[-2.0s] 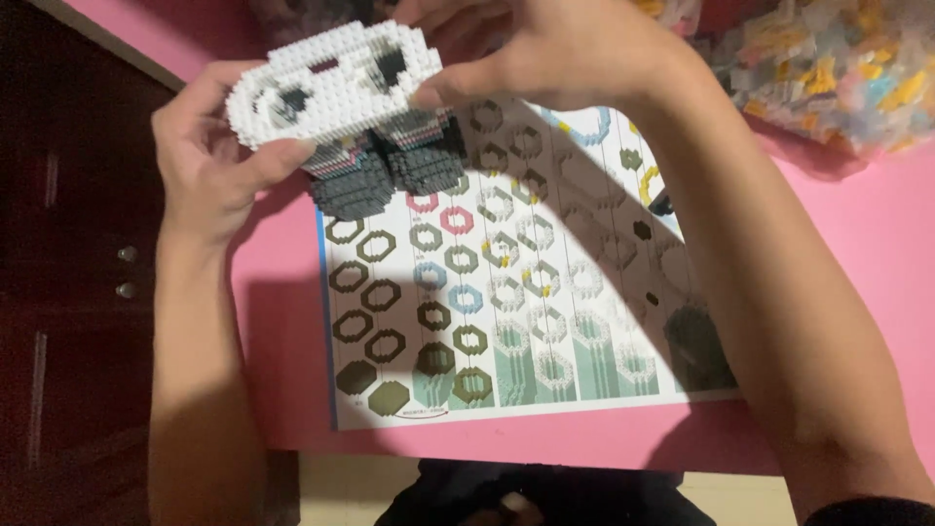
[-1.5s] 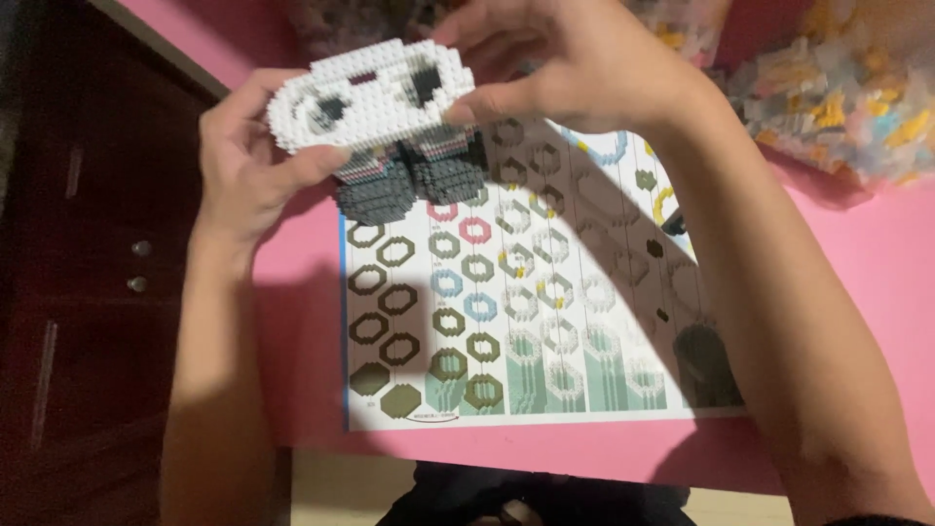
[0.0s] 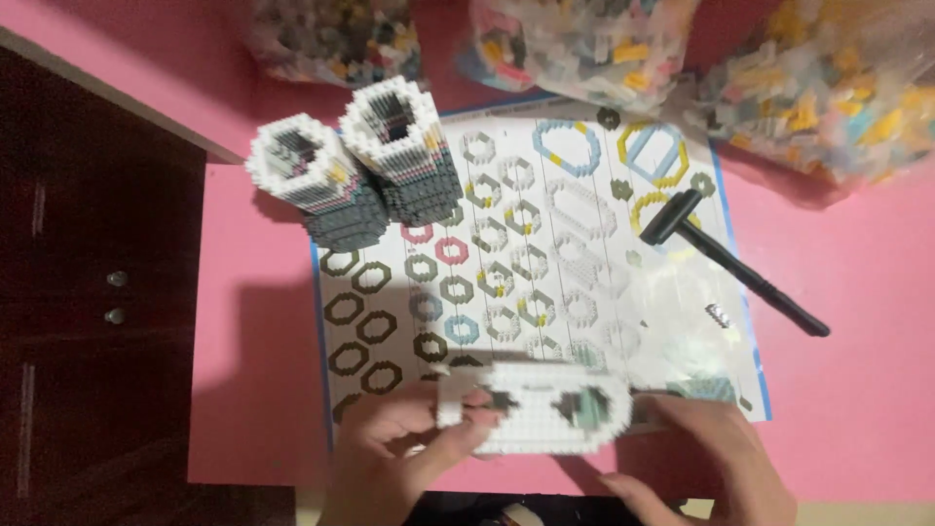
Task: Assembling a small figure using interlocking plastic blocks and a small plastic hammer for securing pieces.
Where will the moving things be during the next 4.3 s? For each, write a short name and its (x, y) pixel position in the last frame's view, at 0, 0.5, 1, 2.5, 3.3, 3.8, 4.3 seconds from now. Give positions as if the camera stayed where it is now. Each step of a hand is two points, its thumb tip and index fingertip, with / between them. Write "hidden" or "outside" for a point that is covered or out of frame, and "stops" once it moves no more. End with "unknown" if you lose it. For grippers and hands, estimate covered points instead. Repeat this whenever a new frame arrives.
white oval block plate with two holes: (535, 409) (560, 392) (568, 379) (564, 371) (560, 386) stops
left hand: (485, 423)/(501, 409) (510, 388)/(525, 369) (495, 358)/(516, 357) (493, 353)/(513, 363) (490, 363)/(519, 394) (497, 376)/(518, 407) (496, 379)/(511, 415)
right hand: (603, 471)/(646, 400) (570, 431)/(596, 407) (593, 422)/(659, 393) (620, 419)/(628, 407) (612, 427)/(631, 397) (608, 434)/(628, 406) (594, 436)/(620, 407)

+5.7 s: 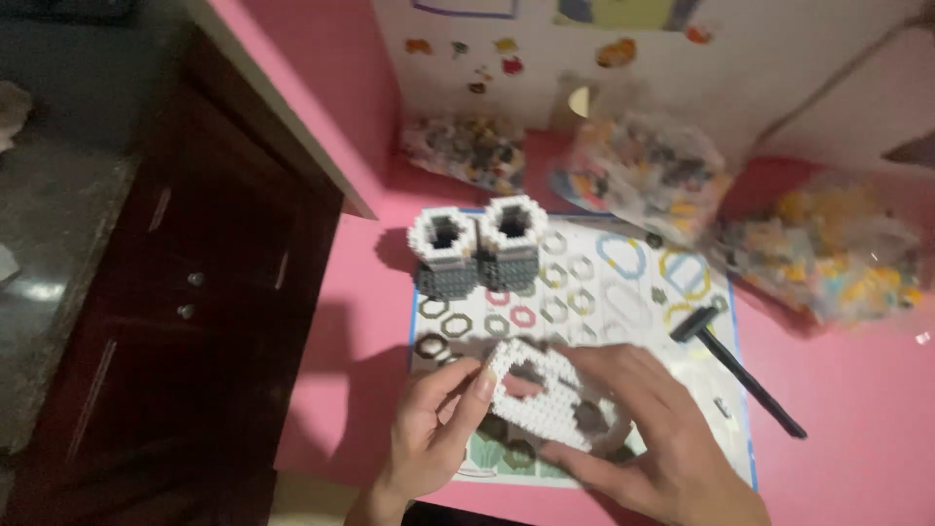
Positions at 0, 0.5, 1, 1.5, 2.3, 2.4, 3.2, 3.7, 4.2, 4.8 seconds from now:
white oval block plate with two holes: (552, 396) (489, 230) (474, 221) (476, 221) (469, 224) (472, 223) (480, 221) (486, 223) (480, 220) (477, 222)
left hand: (490, 377)/(528, 394) (438, 287)/(377, 215) (447, 262)/(427, 196) (451, 267)/(427, 200) (448, 268)/(424, 204) (448, 268)/(425, 202) (450, 258)/(425, 194) (472, 271)/(433, 186) (469, 264)/(427, 185) (442, 258)/(419, 198)
right hand: (543, 457)/(559, 350) (503, 274)/(488, 195) (483, 260)/(466, 187) (484, 263)/(463, 186) (474, 268)/(458, 186) (477, 266)/(460, 189) (536, 274)/(535, 181) (521, 273)/(540, 183) (506, 262)/(523, 185) (503, 262)/(518, 193)

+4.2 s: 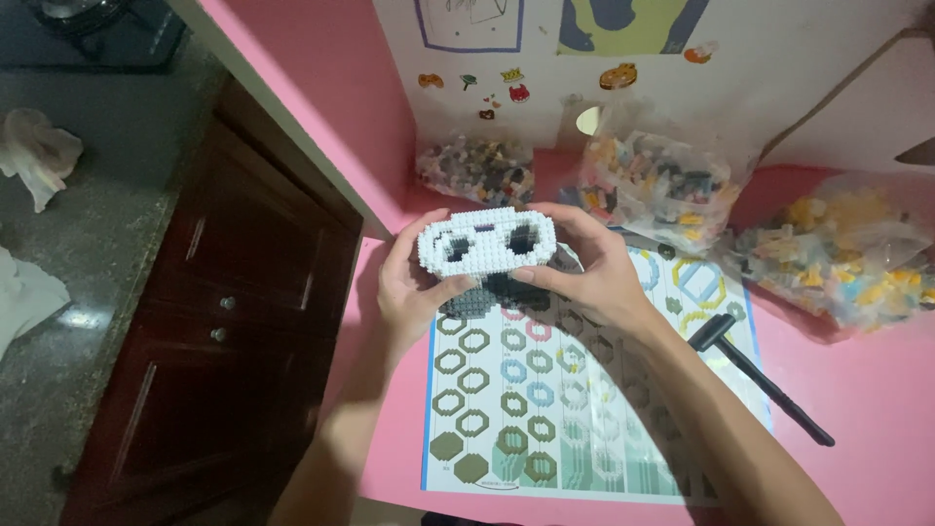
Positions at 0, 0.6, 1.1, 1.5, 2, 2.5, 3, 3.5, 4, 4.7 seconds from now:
white oval block plate with two holes: (486, 241) (484, 243) (487, 242) (487, 242) (637, 183) (834, 326) (491, 238) (495, 244) stops
block figure leg with dark gray foot: (463, 297) (463, 297) (463, 297) (463, 297) (465, 272) (466, 276) (464, 291) (469, 298) stops
left hand: (477, 284)/(435, 210) (451, 279)/(428, 222) (465, 292)/(426, 220) (466, 294)/(424, 219) (486, 289)/(444, 218) (501, 294)/(469, 224) (483, 302)/(429, 210) (476, 292)/(438, 230) (470, 295)/(437, 233) (474, 295)/(445, 233)
right hand: (513, 280)/(526, 207) (510, 281)/(522, 214) (515, 279)/(528, 212) (520, 281)/(530, 212) (670, 221)/(700, 176) (862, 338)/(866, 342) (525, 278)/(542, 199) (526, 278)/(537, 206) (521, 284)/(530, 212) (524, 286)/(532, 215)

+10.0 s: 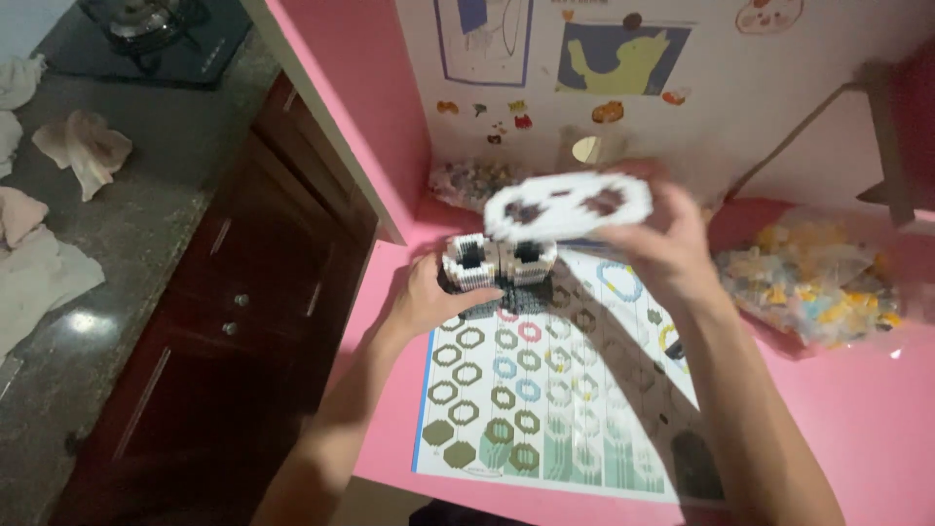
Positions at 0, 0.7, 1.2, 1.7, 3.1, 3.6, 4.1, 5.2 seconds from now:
white oval block plate with two holes: (567, 206) (818, 513) (827, 433) (713, 444) (619, 330) hidden hidden (612, 303)
small black plastic hammer: (676, 349) (676, 349) (676, 349) (676, 349) (768, 350) (794, 351) (795, 350) (776, 342)
block figure leg with dark gray foot: (472, 275) (478, 260) (461, 256) stops
block figure leg with dark gray foot: (529, 273) (532, 269) (515, 255) stops
left hand: (489, 301)/(461, 240) (563, 284)/(527, 223) (610, 372)/(579, 331) (629, 417)/(631, 358) (654, 360)/(645, 298) (703, 350)/(689, 276) (693, 338)/(693, 274) (686, 335)/(684, 282)
right hand: (593, 252)/(610, 188) (917, 495)/(869, 462) (917, 407)/(854, 395) (744, 405)/(717, 391) (736, 388)/(740, 366) (711, 358)/(719, 351) (707, 372)/(717, 366) (691, 363)/(712, 358)

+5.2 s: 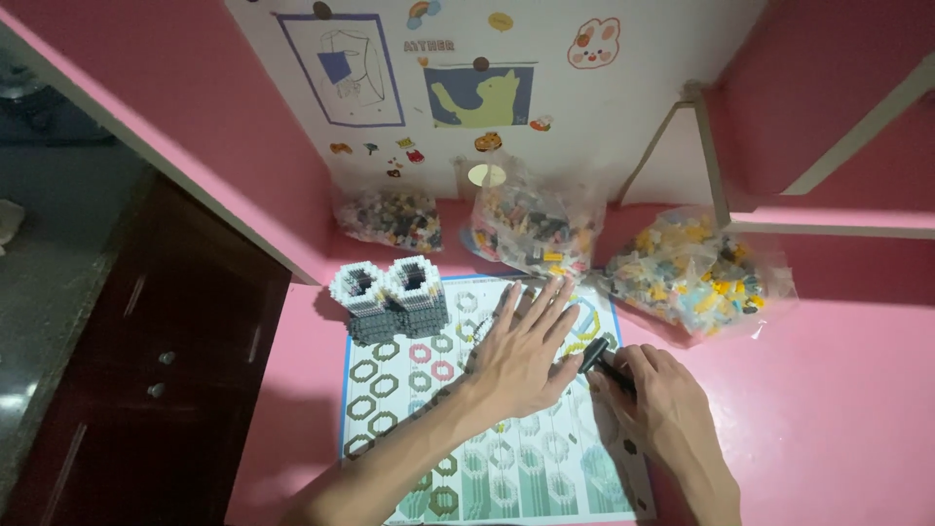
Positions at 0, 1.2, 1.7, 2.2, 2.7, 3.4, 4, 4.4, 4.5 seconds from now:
white oval block plate with two holes: (514, 330) (515, 329) (523, 362) (530, 358) (511, 357) (510, 354) (523, 360) stops
small black plastic hammer: (621, 378) (621, 380) (708, 422) (646, 414) (572, 375) (564, 360) (693, 420) (700, 428) (705, 426)
left hand: (581, 356)/(579, 302) (594, 373)/(587, 313) (558, 408)/(533, 349) (567, 438)/(542, 355) (523, 403)/(494, 334) (521, 406)/(491, 333) (521, 401)/(491, 335) (523, 402)/(529, 326) (525, 394)/(528, 332)
right hand: (597, 378)/(617, 370) (602, 384)/(617, 370) (712, 435)/(711, 425) (651, 429)/(654, 401) (579, 399)/(576, 382) (579, 375)/(577, 373) (686, 420)/(698, 430) (696, 430)/(708, 439) (704, 432)/(709, 437)

